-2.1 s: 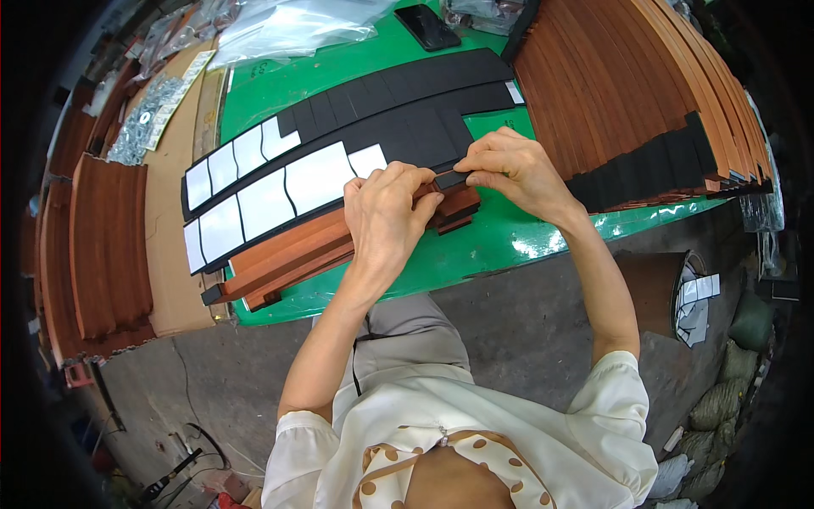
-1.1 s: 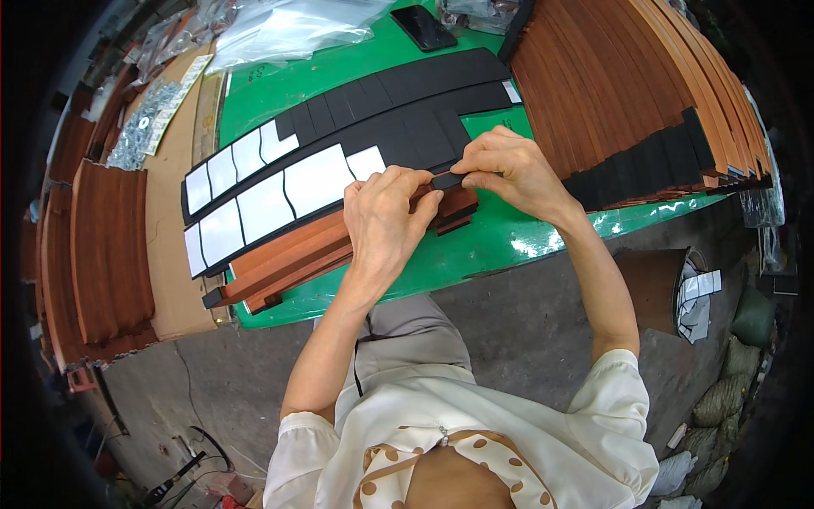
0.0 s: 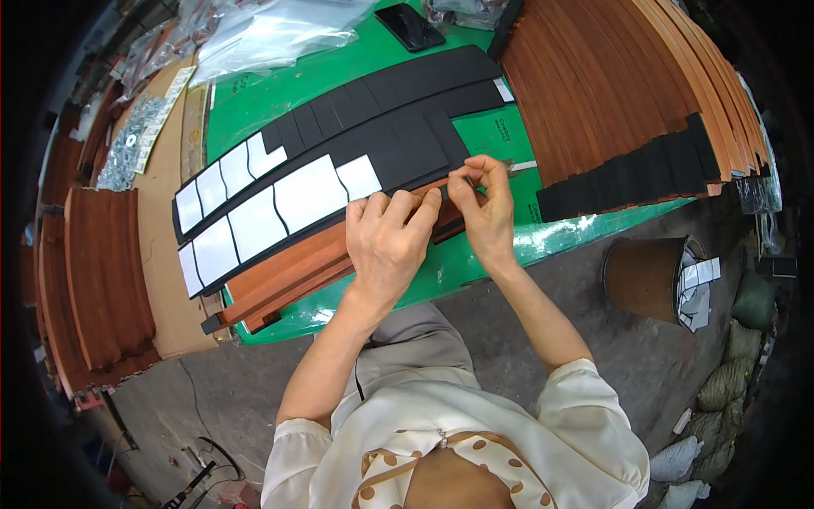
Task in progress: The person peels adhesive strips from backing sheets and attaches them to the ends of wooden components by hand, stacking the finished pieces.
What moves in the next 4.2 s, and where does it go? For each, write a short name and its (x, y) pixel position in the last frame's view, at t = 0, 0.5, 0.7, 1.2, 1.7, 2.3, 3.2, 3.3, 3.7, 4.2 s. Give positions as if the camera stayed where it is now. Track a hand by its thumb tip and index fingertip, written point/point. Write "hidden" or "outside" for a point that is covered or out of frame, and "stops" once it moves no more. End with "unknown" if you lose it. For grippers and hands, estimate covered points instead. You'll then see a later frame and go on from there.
curved reddish wooden slat: (331, 247) (344, 243) (325, 255) (331, 265) stops
curved reddish wooden slat: (73, 276) (73, 276) (73, 276) (73, 276) (77, 277) (242, 169) (317, 248) stops
black adhesive pad: (450, 188) (469, 182) (474, 184) hidden hidden hidden hidden hidden hidden hidden
black adhesive pad: hidden hidden hidden hidden hidden hidden hidden hidden (271, 149) (227, 161)
left hand: (426, 209)/(433, 195) (295, 315)/(285, 300) (216, 340)/(225, 325) (221, 324)/(197, 311) (88, 301)/(76, 299) (255, 327)/(263, 278) (203, 266)/(200, 246) (221, 227)/(220, 209) (285, 199)/(282, 185) (230, 171)/(232, 168)
right hand: (451, 182)/(465, 161) (499, 166)/(482, 160) (495, 172)/(481, 171) (514, 181)/(510, 166) (507, 162)/(501, 154) (239, 265)/(244, 202) (330, 162)/(311, 138) (303, 144)/(294, 136) (294, 147)/(296, 144) (255, 149)/(256, 149)

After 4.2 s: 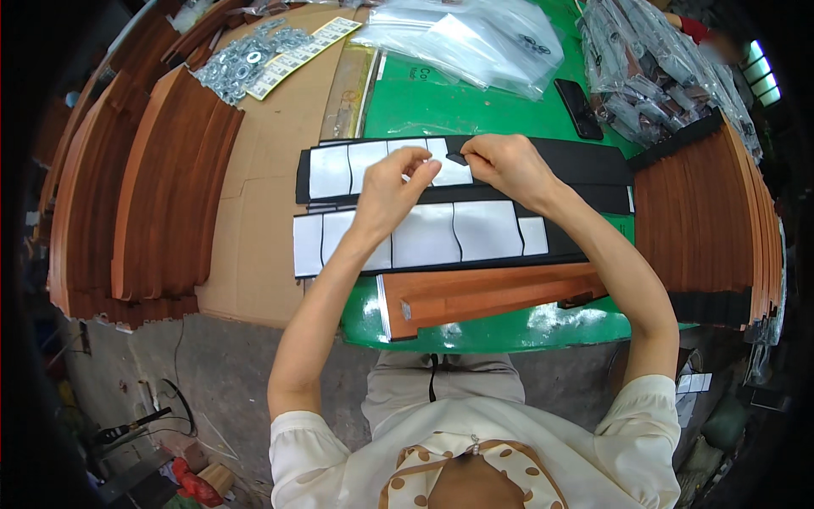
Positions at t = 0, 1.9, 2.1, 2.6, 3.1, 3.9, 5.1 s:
curved reddish wooden slat: (501, 286) (535, 278) (530, 279) (528, 287) (528, 287) (528, 287) (499, 266)
black adhesive pad: (457, 159) hidden (406, 308) (434, 310) stops
black adhesive pad: hidden hidden hidden (537, 205) (510, 212) (628, 239) (621, 264)
left hand: (436, 166)/(428, 160) (417, 303)/(422, 285) (404, 306)/(416, 295) (445, 263)/(456, 231) (495, 271)/(511, 256) (615, 237)/(604, 225) (605, 273)/(604, 260)
right hand: (472, 161)/(469, 160) (443, 304)/(439, 290) (442, 310)/(437, 293) (548, 213)/(544, 198) (526, 218)/(528, 213) (636, 261)/(639, 241) (629, 273)/(632, 258)

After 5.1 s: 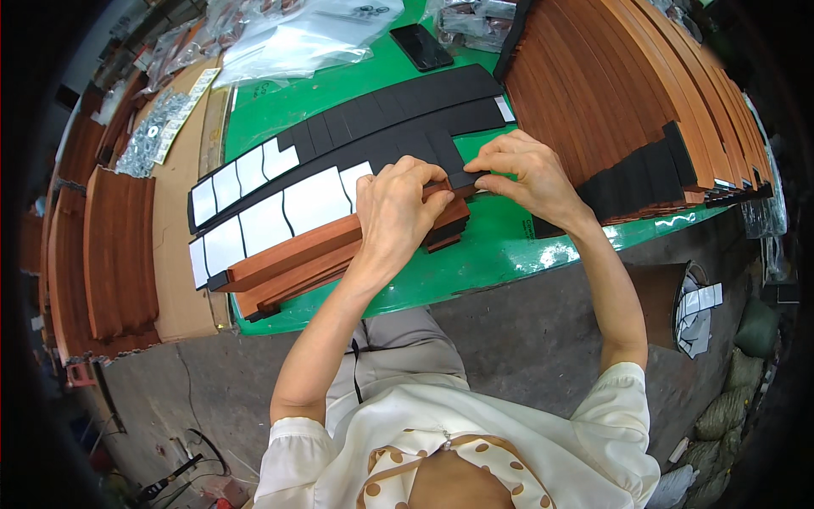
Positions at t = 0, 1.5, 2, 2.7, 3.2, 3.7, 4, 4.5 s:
curved reddish wooden slat: (340, 232) (343, 233) (334, 238) (324, 234) (314, 254) stops
curved reddish wooden slat: (92, 248) (92, 248) (92, 248) (92, 248) (92, 248) (89, 242) (178, 219) (314, 245)
left hand: (446, 198)/(440, 184) (445, 198)/(452, 179) (442, 200)/(451, 177) (236, 301)/(227, 284) (110, 274)/(92, 267) (99, 259)/(86, 260) (172, 283)/(200, 268) (201, 297)/(190, 275)
right hand: (480, 186)/(473, 167) (468, 177)/(476, 159) (489, 154)/(486, 150) (487, 193)/(491, 172) (541, 176)/(542, 159) (480, 173)/(471, 162) (254, 246)/(253, 196) (367, 233)/(344, 216)

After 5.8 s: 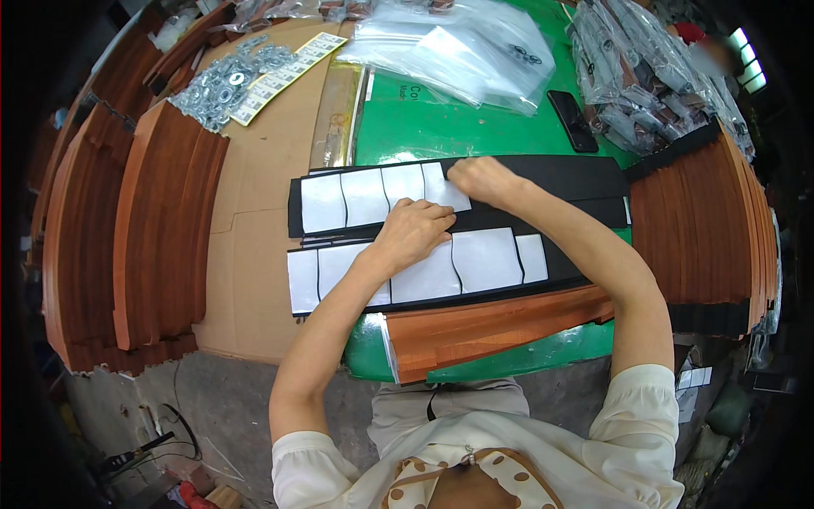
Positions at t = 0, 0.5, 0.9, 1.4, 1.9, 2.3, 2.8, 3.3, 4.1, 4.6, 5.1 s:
curved reddish wooden slat: (504, 322) (504, 322) (504, 322) (534, 323) (527, 325) (526, 329) (529, 331) (532, 335) (533, 342) (532, 345) (530, 350)
black adhesive pad: (449, 171) (454, 232) (458, 361) (422, 350) (417, 342) (416, 342) (416, 344) (417, 343) (426, 345) (420, 341) (417, 342)
left hand: (446, 239)/(450, 221) (431, 217)/(425, 216) (438, 358)/(439, 336) (410, 350)/(396, 319) (411, 349)/(401, 328) (411, 349)/(401, 329) (411, 350)/(400, 326) (408, 346)/(398, 325) (414, 349)/(402, 328) stops
right hand: (458, 178)/(461, 177) (466, 223)/(463, 221) (478, 359)/(471, 342) (438, 349)/(432, 338) (434, 347)/(428, 335) (433, 346)/(426, 336) (437, 353)/(429, 332) (431, 354)/(428, 335) (440, 347)/(433, 332) (434, 346)/(426, 331) (434, 347)/(425, 331)

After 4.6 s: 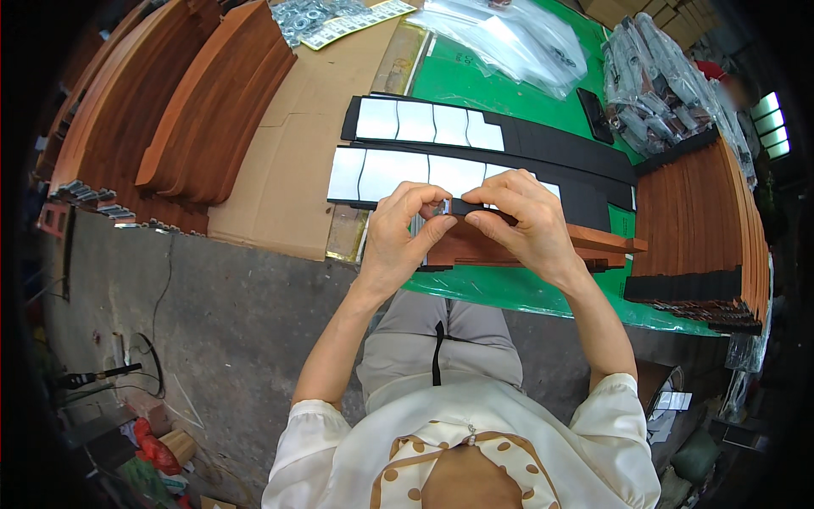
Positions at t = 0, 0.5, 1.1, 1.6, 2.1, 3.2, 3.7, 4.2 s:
black adhesive pad: hidden hidden hidden hidden hidden (559, 174) (532, 183) (535, 187)
left hand: (453, 221)/(444, 199) (454, 224)/(445, 201) (452, 221)/(443, 199) (454, 220)/(445, 197) (452, 213)/(445, 197) (460, 240)/(481, 208) (549, 279)/(561, 261) (523, 208)/(520, 180)
right hand: (473, 221)/(471, 197) (473, 222)/(470, 198) (470, 221)/(470, 198) (479, 221)/(478, 196) (475, 218)/(477, 202) (578, 181)/(576, 172) (542, 189)/(542, 187) (542, 193)/(544, 191)

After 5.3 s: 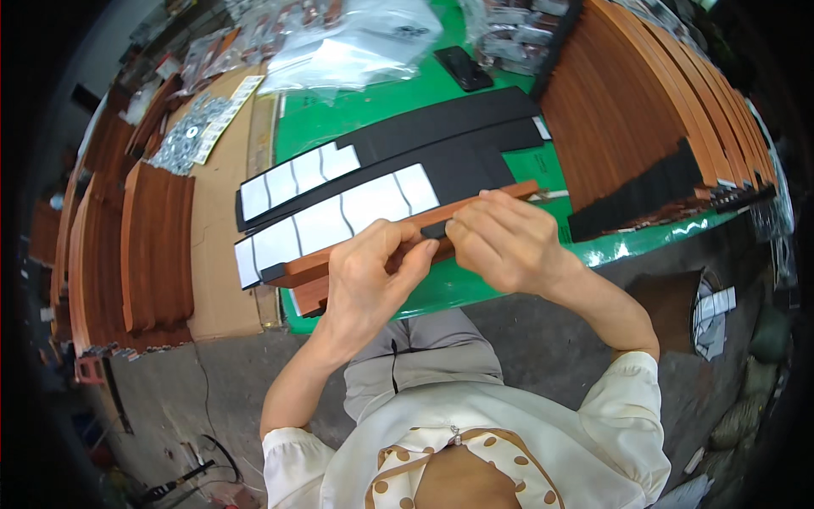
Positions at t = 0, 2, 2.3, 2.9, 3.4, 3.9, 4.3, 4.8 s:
black adhesive pad: (434, 230) (522, 191) (514, 186) (509, 189) (509, 189) (513, 188) (512, 187) (521, 188)
left hand: (429, 249)/(414, 238) (497, 204)/(491, 195) (499, 203)/(491, 194) (499, 205)/(490, 193) (499, 205)/(490, 191) (502, 203)/(494, 188) (498, 203)/(504, 189) (500, 204)/(507, 190)
right hand: (460, 236)/(468, 233) (533, 195)/(528, 180) (529, 194)/(525, 177) (526, 196)/(522, 182) (526, 195)/(520, 182) (531, 189)/(524, 171) (515, 184)/(516, 162) (531, 175)/(522, 166)

